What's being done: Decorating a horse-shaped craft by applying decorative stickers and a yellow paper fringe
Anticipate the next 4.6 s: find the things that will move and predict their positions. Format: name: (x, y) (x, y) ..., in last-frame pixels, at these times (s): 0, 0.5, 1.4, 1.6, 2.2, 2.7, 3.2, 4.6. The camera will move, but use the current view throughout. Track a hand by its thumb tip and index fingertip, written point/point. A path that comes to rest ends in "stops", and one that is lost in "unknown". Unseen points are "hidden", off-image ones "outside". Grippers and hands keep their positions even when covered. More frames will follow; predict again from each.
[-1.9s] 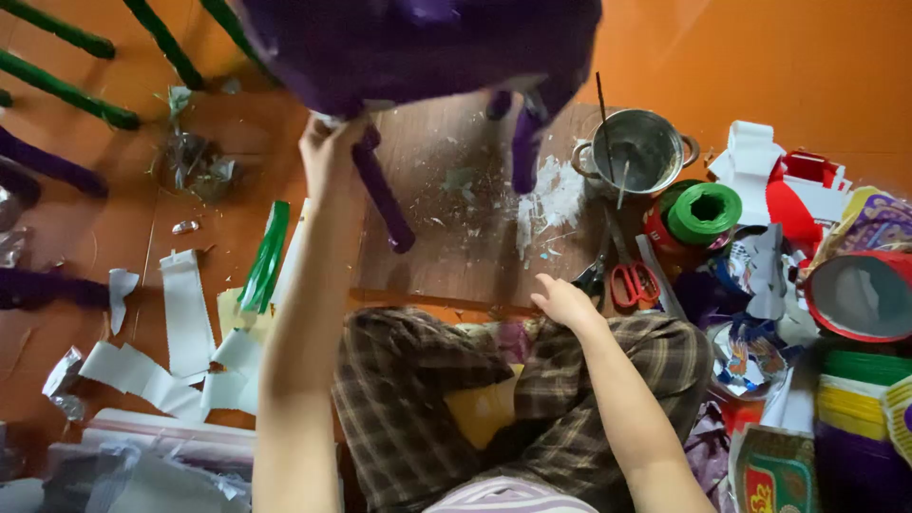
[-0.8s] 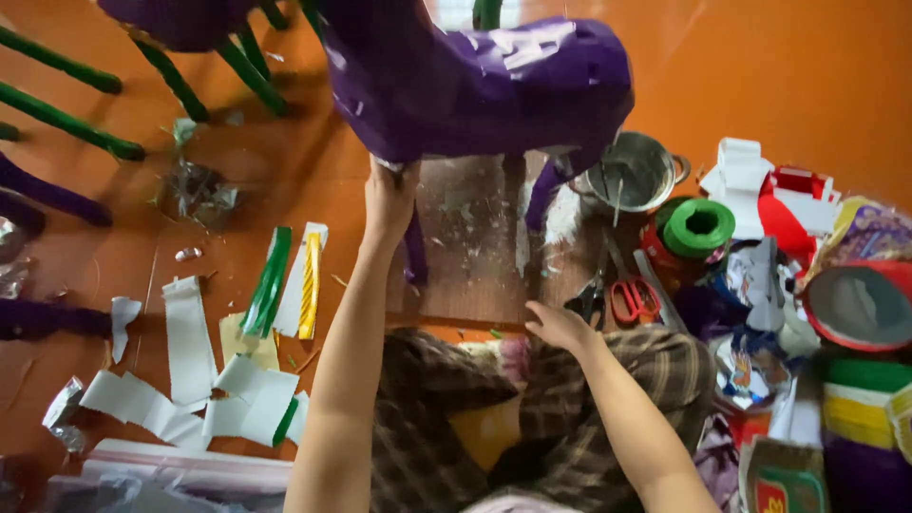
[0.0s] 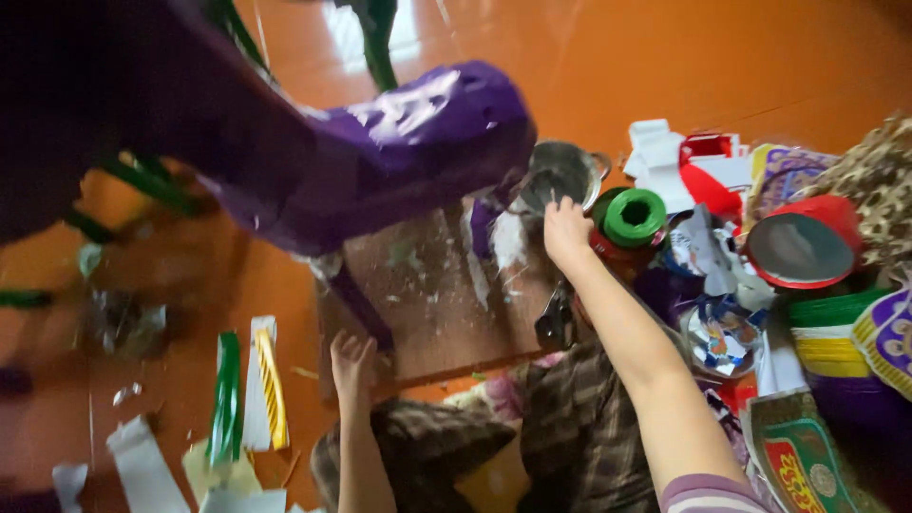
purple paper horse: (370, 164) (370, 164) (383, 148) (393, 132) (410, 130) (404, 127) (408, 127) (400, 131)
wooden glue brush: (554, 194) (551, 200) (545, 210) (550, 209) (342, 135) (289, 164) (324, 126) (454, 208)
left hand: (372, 341)/(344, 332) (390, 337)/(376, 324) (392, 330)/(371, 319) (393, 319)/(367, 309) (395, 311)/(376, 309) (392, 310)/(371, 310) (392, 308)/(371, 307) (391, 306)/(369, 302)
right hand: (552, 213)/(556, 212) (593, 202)/(597, 203) (579, 242)/(567, 234) (569, 230)/(559, 220) (399, 242)/(380, 215) (337, 256)/(312, 234) (352, 217)/(336, 193) (453, 264)/(452, 264)

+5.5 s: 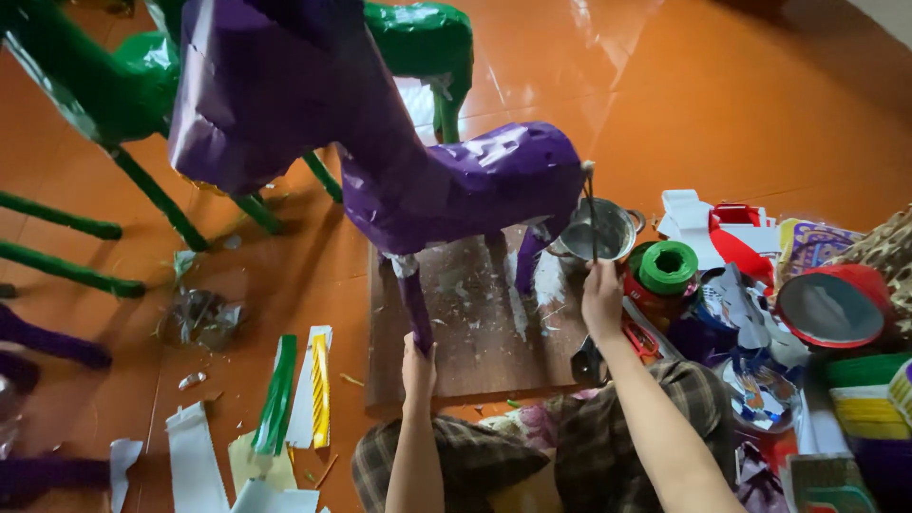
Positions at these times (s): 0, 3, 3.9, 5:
wooden glue brush: (593, 221) (575, 265) stops
left hand: (437, 342)/(418, 333) (405, 386)/(394, 381) (407, 389)/(399, 385) (426, 401)/(416, 399)
right hand: (592, 266)/(586, 265) outside (876, 392)/outside unknown

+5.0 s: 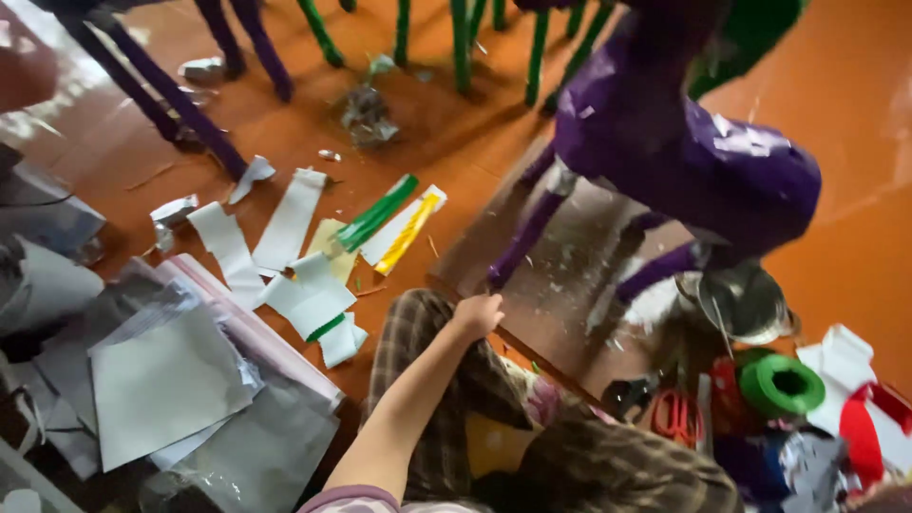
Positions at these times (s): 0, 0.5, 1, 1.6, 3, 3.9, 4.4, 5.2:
wooden glue brush: (722, 328) (722, 328) (722, 328) (722, 328) (722, 328) hidden hidden (771, 344)
purple patterned saddle sheet with yellow fringe: hidden hidden (681, 357) (590, 334) (568, 323) stops
left hand: (503, 311)/(496, 302) (505, 311)/(497, 302) (531, 290)/(534, 289) (538, 317)/(545, 295) (533, 344)/(540, 299) stops

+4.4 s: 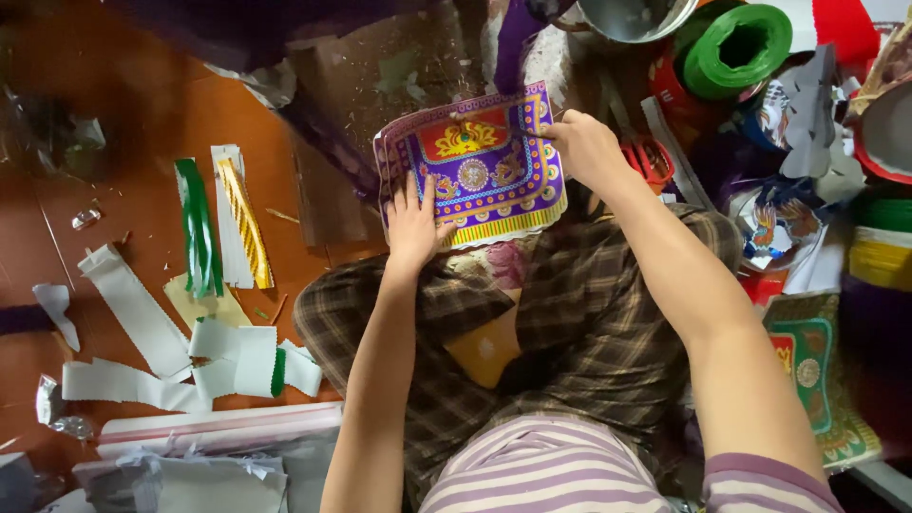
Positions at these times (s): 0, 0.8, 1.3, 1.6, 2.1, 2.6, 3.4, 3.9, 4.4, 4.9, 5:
wooden glue brush: hidden (671, 45) (621, 46) stops
grey scalloped paper cutout: hidden hidden hidden hidden hidden (847, 136) (626, 127) (495, 173) (464, 207) (472, 187) (476, 185)
left hand: (454, 225)/(428, 176) (454, 223)/(432, 176) (455, 218)/(434, 172) (459, 215)/(437, 170) (458, 213)/(439, 168) (455, 214)/(443, 169) (485, 209)/(476, 174) (479, 231)/(472, 219) (453, 208)/(456, 188) (450, 160)/(446, 133) (460, 165)/(462, 139)
right hand: (552, 143)/(551, 141) (672, 108)/(666, 86) (754, 49)/(750, 30) (822, 147)/(828, 133) (859, 173)/(875, 161) (830, 160)/(852, 161) (621, 131)/(634, 111) (517, 157)/(531, 138) (487, 225)/(490, 225) (479, 191)/(482, 189) (479, 191)/(481, 188)

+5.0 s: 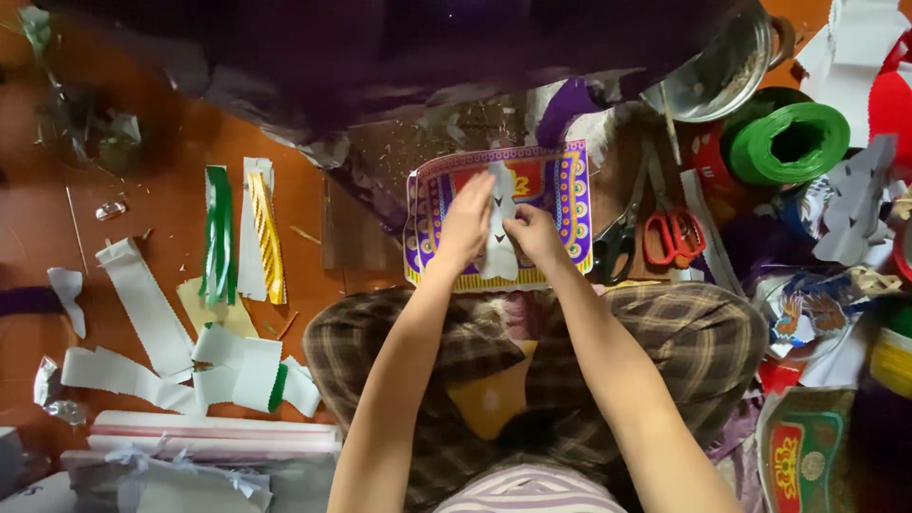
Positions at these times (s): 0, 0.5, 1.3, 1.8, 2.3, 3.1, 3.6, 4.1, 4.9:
purple patterned saddle sheet with yellow fringe: (499, 217) (499, 217) (499, 217) (499, 217) (499, 217) (485, 215) (473, 226) (423, 325) (412, 264)
grey scalloped paper cutout: (500, 221) (504, 220) (502, 198) (507, 213) (503, 188) (494, 191) (492, 203) (480, 204) (448, 204)
left hand: (487, 199)/(493, 173) (500, 206)/(503, 175) (504, 209)/(495, 173) (503, 209)/(495, 172) (498, 261)/(504, 240) (443, 233)/(428, 225) (446, 252)/(450, 235) (415, 330)/(392, 302) (298, 207)/(312, 243)
right hand: (502, 226)/(504, 223) (506, 223)/(508, 218) (492, 257)/(499, 252) (497, 270)/(498, 272) (511, 239)/(515, 200) (506, 258)/(505, 196) (509, 238)/(522, 180) (442, 275)/(435, 278) (584, 139)/(580, 96)

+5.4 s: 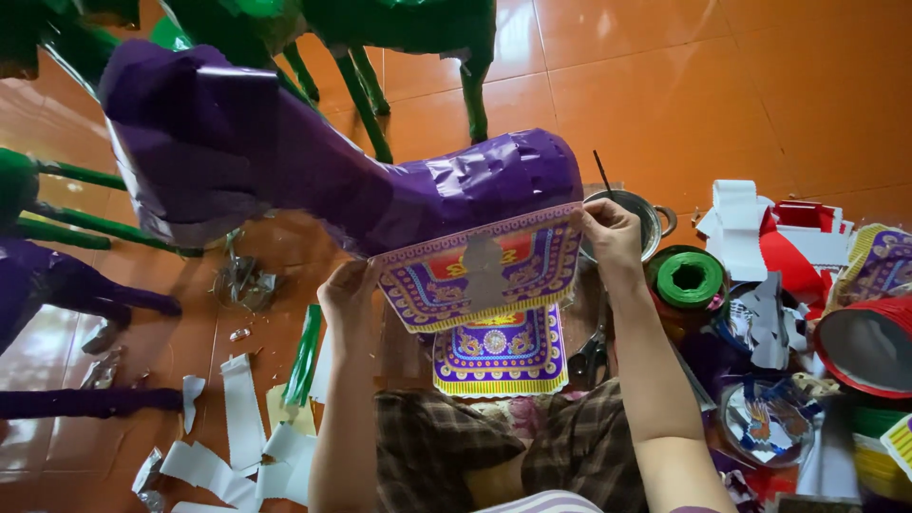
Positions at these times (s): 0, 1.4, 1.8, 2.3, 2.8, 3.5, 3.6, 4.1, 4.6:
purple paper horse: (435, 192) (435, 192) (435, 192) (435, 192) (421, 190) (421, 191) (425, 191) (417, 200) (430, 203)
purple patterned saddle sheet with yellow fringe: (482, 271) (495, 255) (486, 254) (468, 260) stops
left hand: (380, 262)/(376, 267) (507, 181)/(470, 159) (503, 178)/(467, 155) (334, 258)/(300, 241) (391, 245)/(293, 189) (359, 251)/(283, 196) (356, 253)/(290, 198) (367, 255)/(288, 197) (363, 267)/(287, 212)
right hand: (565, 209)/(569, 212) (563, 203)/(573, 204) (552, 227)/(555, 213) (598, 336)/(594, 330) (596, 324)/(591, 321) (587, 327)/(583, 324) (587, 326)/(583, 322) (581, 334)/(580, 333) (587, 332)/(587, 330)

